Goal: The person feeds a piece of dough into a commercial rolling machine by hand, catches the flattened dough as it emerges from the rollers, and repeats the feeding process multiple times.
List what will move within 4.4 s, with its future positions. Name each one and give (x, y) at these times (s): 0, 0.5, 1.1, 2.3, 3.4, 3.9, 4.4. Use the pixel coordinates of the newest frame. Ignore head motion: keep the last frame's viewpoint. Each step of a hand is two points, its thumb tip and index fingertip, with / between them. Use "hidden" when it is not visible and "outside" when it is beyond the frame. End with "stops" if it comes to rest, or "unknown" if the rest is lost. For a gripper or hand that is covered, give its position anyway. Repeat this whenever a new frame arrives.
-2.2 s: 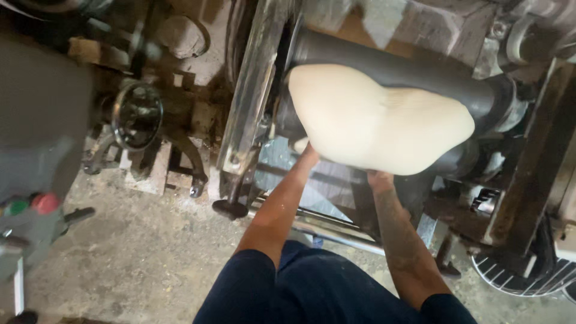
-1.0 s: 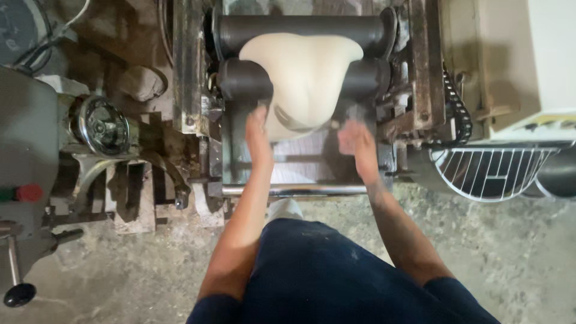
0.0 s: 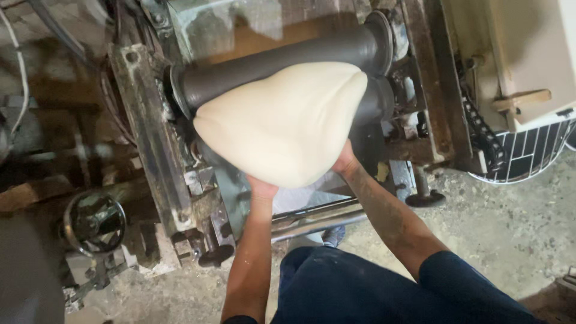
large piece of pale dough: (286, 121) (280, 89) (282, 90) (282, 76) (275, 133) (279, 69) (355, 81)
left hand: (247, 156)/(265, 139) (235, 145)/(242, 132) (249, 176)/(251, 171) (241, 82)/(248, 71) (242, 149)/(253, 142) (238, 79)/(249, 68) (280, 179)/(273, 176)
right hand: (335, 127)/(318, 121) (347, 120)/(331, 112) (337, 153)/(332, 150) (310, 77)/(304, 67) (314, 138)/(307, 135) (326, 66)/(311, 58) (357, 156)/(345, 147)

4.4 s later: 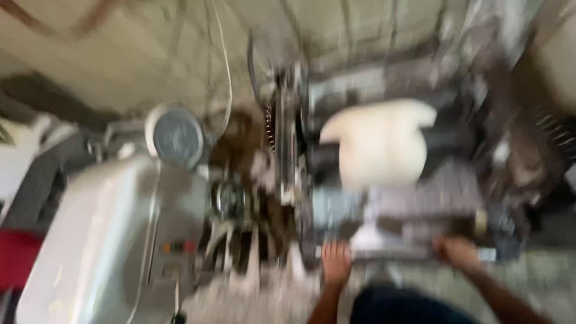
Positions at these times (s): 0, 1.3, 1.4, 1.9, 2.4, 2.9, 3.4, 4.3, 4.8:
large piece of pale dough: (381, 142) (326, 125) (324, 128) (323, 139) (332, 171) (331, 163) (328, 118) (327, 151) (330, 144)
left hand: (313, 221)/(308, 219) (291, 133)/(298, 127) (292, 162)/(295, 156) (303, 238)/(299, 238) (285, 210)/(296, 203) (296, 188)/(306, 176) (289, 184)/(294, 175) (289, 208)/(298, 210) (299, 162)/(312, 153)
right hand: (381, 204)/(372, 196) (364, 129)/(359, 121) (379, 159)/(371, 156) (381, 231)/(381, 230) (391, 196)/(383, 188) (367, 167)/(358, 162) (376, 165)/(370, 157) (384, 190)/(381, 196) (351, 150)/(353, 139)

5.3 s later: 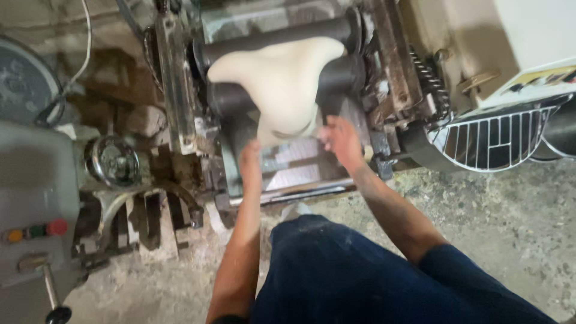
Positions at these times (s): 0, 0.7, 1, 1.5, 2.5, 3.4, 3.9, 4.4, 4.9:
large piece of pale dough: (284, 86) (296, 132) (294, 133) (289, 134) (276, 97) (273, 92) (270, 92) (281, 132) (281, 138)
left hand: (251, 143)/(260, 141) (273, 187)/(259, 179) (243, 183)/(247, 176) (258, 157)/(269, 149) (261, 168)/(261, 160) (226, 100)/(235, 96) (248, 197)/(248, 195) (241, 174)/(253, 165) (247, 164)/(261, 156)
right hand: (342, 125)/(330, 122) (344, 164)/(343, 160) (351, 153)/(344, 153) (315, 138)/(310, 134) (331, 152)/(329, 154) (314, 90)/(304, 84) (333, 175)/(332, 171) (328, 149)/(319, 146) (309, 155)/(309, 149)

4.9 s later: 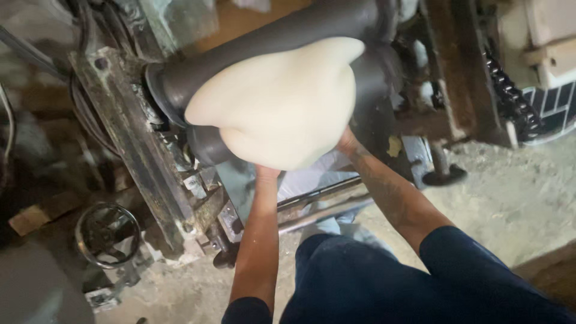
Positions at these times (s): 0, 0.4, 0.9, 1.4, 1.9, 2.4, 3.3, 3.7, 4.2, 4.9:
large piece of pale dough: (279, 102) (257, 82) (254, 92) (314, 62) (313, 27) (311, 17) (308, 12) (310, 1) (269, 32) (271, 54)
left hand: (246, 144)/(258, 127) (218, 155)/(229, 132) (232, 171)/(236, 155) (275, 143)/(277, 132) (284, 110)/(280, 99) (292, 96)/(295, 88) (271, 122)/(271, 106) (279, 83)/(284, 70) (253, 68)/(266, 54) (289, 119)/(266, 117)
right hand: (319, 118)/(316, 107) (334, 104)/(314, 98) (343, 98)/(330, 94) (377, 82)/(363, 76) (365, 56)/(349, 50) (345, 63)/(328, 60) (388, 45)/(367, 45) (346, 28)/(321, 30) outside (292, 87)/(297, 99)

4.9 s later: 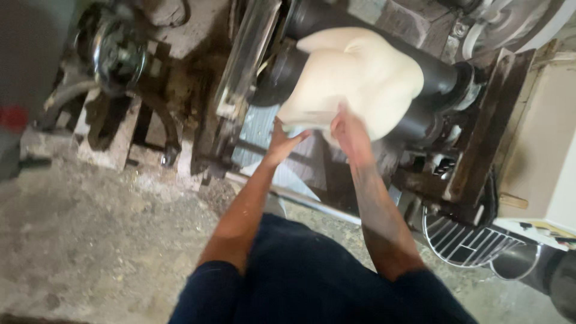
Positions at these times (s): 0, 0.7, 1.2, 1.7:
large piece of pale dough: (353, 83) (356, 86) (379, 95) (379, 95)
left hand: (305, 135)/(288, 121) (285, 109)/(281, 107) (261, 142)/(263, 143) (243, 139)/(252, 137)
right hand: (339, 114)/(332, 125) (334, 72)/(341, 64) (356, 169)/(353, 158) (330, 174)/(329, 168)

